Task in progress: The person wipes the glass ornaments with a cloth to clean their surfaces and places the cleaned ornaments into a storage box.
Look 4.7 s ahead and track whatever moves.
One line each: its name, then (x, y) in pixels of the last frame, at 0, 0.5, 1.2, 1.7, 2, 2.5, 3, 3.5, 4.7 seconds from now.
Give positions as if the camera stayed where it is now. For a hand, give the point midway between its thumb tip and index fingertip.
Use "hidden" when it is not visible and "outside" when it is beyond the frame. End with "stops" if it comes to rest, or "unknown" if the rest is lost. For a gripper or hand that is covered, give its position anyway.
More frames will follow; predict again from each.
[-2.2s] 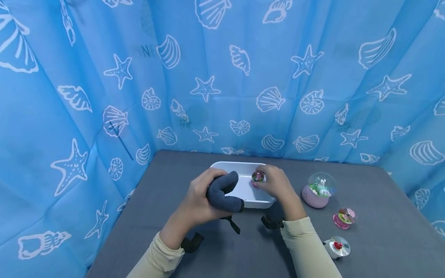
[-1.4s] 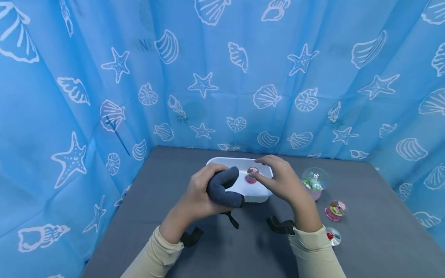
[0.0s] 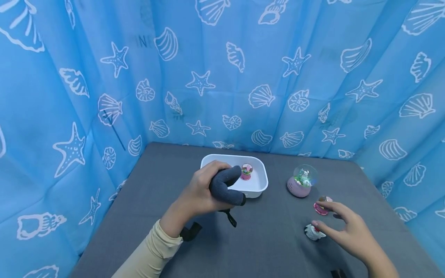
white-based Santa snow globe: (314, 231) (314, 231) (314, 231) (316, 230) (315, 230) (314, 228) (307, 220) (288, 202) (252, 192)
right hand: (317, 211) (327, 223) (325, 232) (320, 232) (319, 231) (316, 229) (309, 221) (293, 207) (261, 195)

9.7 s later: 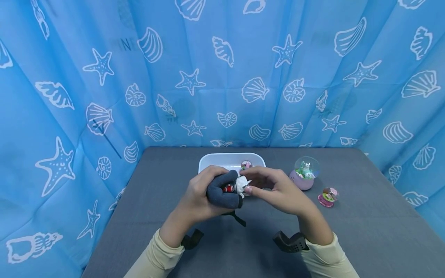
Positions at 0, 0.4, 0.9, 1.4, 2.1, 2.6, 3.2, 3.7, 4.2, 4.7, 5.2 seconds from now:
right hand: (248, 182) (250, 187) (248, 186) (250, 183) (251, 191) (250, 189) (250, 185) (250, 189) (250, 186) (251, 184) (252, 189)

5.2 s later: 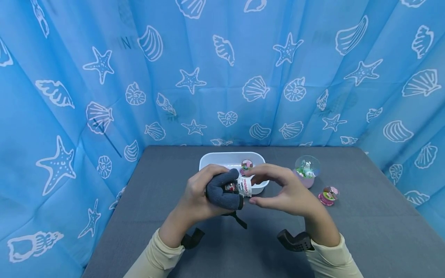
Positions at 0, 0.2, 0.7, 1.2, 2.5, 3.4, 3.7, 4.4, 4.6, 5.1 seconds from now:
white-based Santa snow globe: (238, 187) (239, 188) (238, 185) (238, 185) (236, 185) (237, 186) (237, 185) (238, 186) (241, 185) (259, 172)
right hand: (253, 188) (254, 189) (252, 186) (250, 182) (251, 186) (250, 185) (250, 186) (249, 186) (252, 185) (265, 169)

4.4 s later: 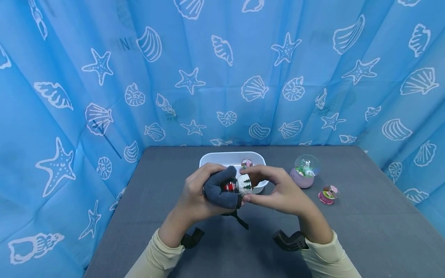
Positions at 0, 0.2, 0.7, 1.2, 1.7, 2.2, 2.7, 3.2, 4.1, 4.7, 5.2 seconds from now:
white-based Santa snow globe: (238, 185) (241, 185) (259, 171) (260, 169) (253, 177) (245, 184) (246, 186) (243, 189) (241, 186) stops
right hand: (249, 186) (252, 184) (265, 168) (260, 168) (259, 181) (252, 187) (253, 191) (248, 187) (251, 186) (251, 185) (250, 177)

